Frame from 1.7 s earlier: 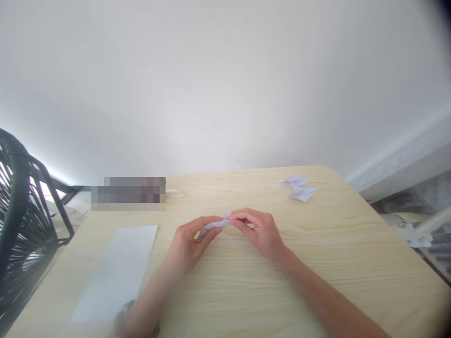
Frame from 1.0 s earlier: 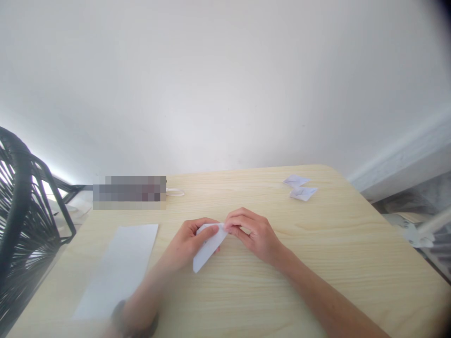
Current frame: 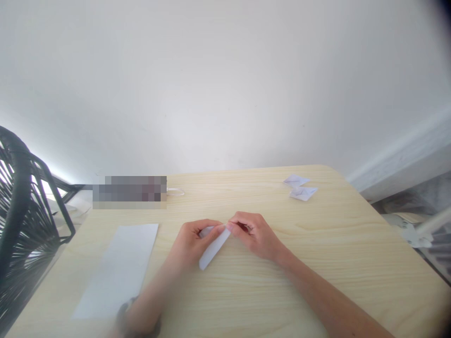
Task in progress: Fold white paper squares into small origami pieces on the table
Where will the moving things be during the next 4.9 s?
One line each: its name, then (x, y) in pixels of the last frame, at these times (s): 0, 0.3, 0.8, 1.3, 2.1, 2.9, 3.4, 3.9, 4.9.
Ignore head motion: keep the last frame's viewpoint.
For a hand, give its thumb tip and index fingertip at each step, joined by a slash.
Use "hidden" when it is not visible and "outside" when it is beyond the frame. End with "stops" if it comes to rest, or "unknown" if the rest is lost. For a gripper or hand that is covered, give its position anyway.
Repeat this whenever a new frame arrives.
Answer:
white folded paper boat: (214, 244) (220, 227) (222, 227) (224, 224) (224, 233) (218, 231) (219, 231) (222, 227) (219, 226)
left hand: (222, 228)/(226, 229) (222, 229)/(224, 225) (229, 240)/(222, 206) (229, 238)/(223, 212) (222, 220)/(234, 223) (215, 217)/(221, 215) (217, 217)/(219, 215) (222, 226)/(222, 213) (218, 225)/(218, 210)
right hand: (232, 225)/(232, 235) (239, 215)/(240, 227) (239, 215)/(244, 227) (231, 229)/(229, 229) (227, 230)/(230, 233) (237, 223)/(223, 223) (235, 223)/(224, 219) (229, 218)/(227, 222) (231, 219)/(227, 227)

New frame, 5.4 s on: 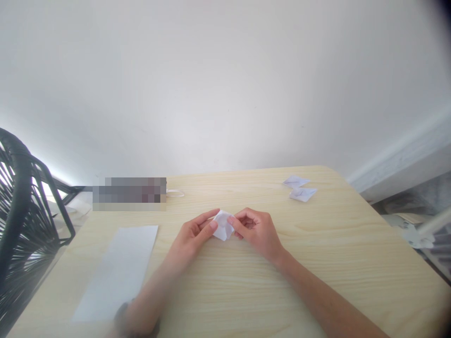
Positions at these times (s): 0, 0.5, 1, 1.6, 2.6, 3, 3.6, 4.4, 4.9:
white folded paper boat: (223, 225) (221, 231) (220, 236) (219, 229) (227, 229) (225, 230) (224, 224) (225, 234) (224, 228)
left hand: (218, 225)/(225, 212) (218, 225)/(227, 220) (219, 224)/(225, 222) (223, 229)/(226, 222) (220, 236)/(227, 227) (215, 232)/(222, 229) (215, 226)/(218, 222) (222, 235)/(229, 227) (219, 228)/(224, 221)
right hand: (232, 221)/(232, 226) (229, 224)/(233, 231) (227, 230)/(234, 236) (230, 222)/(235, 227) (239, 233)/(229, 225) (237, 225)/(229, 225) (236, 225)/(229, 220) (236, 233)/(229, 230) (237, 223)/(229, 224)

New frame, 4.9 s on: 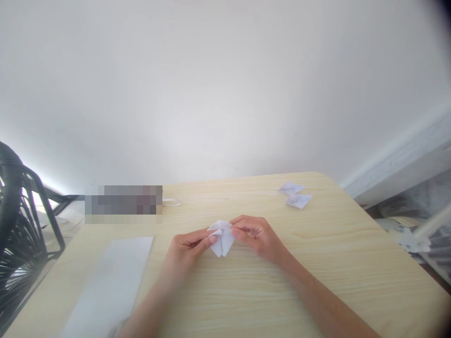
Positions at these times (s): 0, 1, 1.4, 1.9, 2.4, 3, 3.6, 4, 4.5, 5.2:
white folded paper boat: (221, 238) (218, 248) (221, 241) (220, 257) (218, 246) (216, 230) (220, 228) (217, 236) (218, 232) (219, 224)
left hand: (216, 238)/(221, 230) (215, 234)/(219, 234) (215, 235)/(221, 226) (222, 243)/(223, 238) (221, 239)/(214, 227) (216, 233)/(212, 224) (217, 240)/(218, 229) (204, 235)/(211, 233) (209, 240)/(215, 235) (212, 233)/(218, 226)
right hand: (235, 232)/(227, 233) (227, 238)/(225, 232) (232, 229)/(229, 236) (227, 240)/(228, 243) (227, 235)/(228, 233) (228, 233)/(231, 233) (231, 234)/(226, 222) (233, 238)/(223, 234) (231, 236)/(228, 239) (233, 228)/(228, 227)

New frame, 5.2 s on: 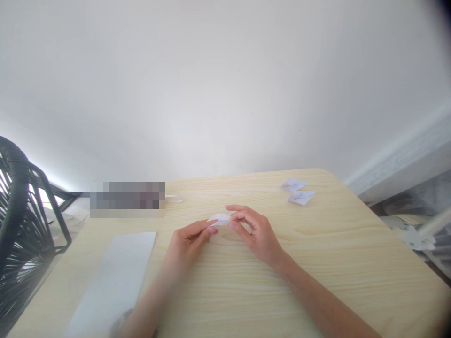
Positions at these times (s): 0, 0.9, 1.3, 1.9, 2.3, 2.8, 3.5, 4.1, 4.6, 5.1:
white folded paper boat: (220, 220) (219, 233) (221, 234) (223, 233) (224, 232) (226, 226) (230, 224) (225, 228) (225, 226) (222, 229)
left hand: (213, 229)/(219, 223) (220, 232)/(222, 227) (220, 232)/(222, 227) (225, 242)/(223, 227) (223, 242)/(223, 223) (219, 241)/(228, 229) (211, 242)/(231, 227) (224, 239)/(224, 222) (226, 241)/(223, 221) (217, 227)/(227, 220)
right hand: (234, 224)/(229, 223) (230, 231)/(232, 226) (228, 231)/(227, 237) (229, 229)/(236, 243) (230, 226)/(236, 240) (232, 220)/(239, 242) (236, 218)/(246, 240) (230, 238)/(235, 242) (231, 233)/(233, 235) (230, 232)/(230, 237)

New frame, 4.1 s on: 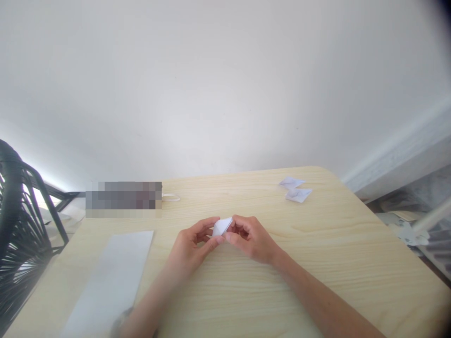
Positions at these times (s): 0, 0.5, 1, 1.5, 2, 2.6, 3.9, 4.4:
left hand: (221, 237)/(221, 220) (224, 239)/(220, 219) (214, 225)/(225, 218) (222, 234)/(226, 222) (217, 233)/(218, 223) (211, 229)/(214, 228) (199, 221)/(202, 216) (215, 239)/(220, 235)
right hand: (227, 236)/(233, 240) (229, 231)/(230, 233) (227, 230)/(228, 235) (227, 232)/(228, 232) (225, 232)/(220, 223) (228, 230)/(221, 231) (240, 215)/(237, 215) (235, 223)/(230, 224)

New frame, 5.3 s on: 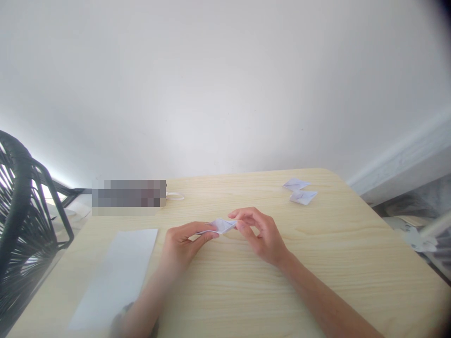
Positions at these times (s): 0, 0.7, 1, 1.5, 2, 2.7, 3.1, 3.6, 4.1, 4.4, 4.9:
white folded paper boat: (222, 226) (223, 226) (224, 226) (224, 229) (224, 235) (226, 234) (224, 239) (224, 228) (223, 226) (225, 225) (222, 233)
left hand: (215, 235)/(217, 232) (212, 223)/(219, 220) (216, 230)/(221, 220) (216, 235)/(223, 228) (217, 237)/(222, 235) (222, 236)/(224, 232) (223, 239)/(232, 241) (216, 228)/(223, 226) (211, 231)/(215, 231) (209, 234)/(217, 232) (221, 240)/(227, 230)
right hand: (238, 226)/(234, 219) (236, 221)/(236, 220) (236, 220)/(233, 218) (230, 236)/(222, 228) (231, 238)/(224, 235) (232, 238)/(230, 236) (232, 236)/(229, 244) (233, 233)/(229, 229) (238, 228)/(233, 229) (241, 223)/(237, 225) (229, 235)/(225, 232)

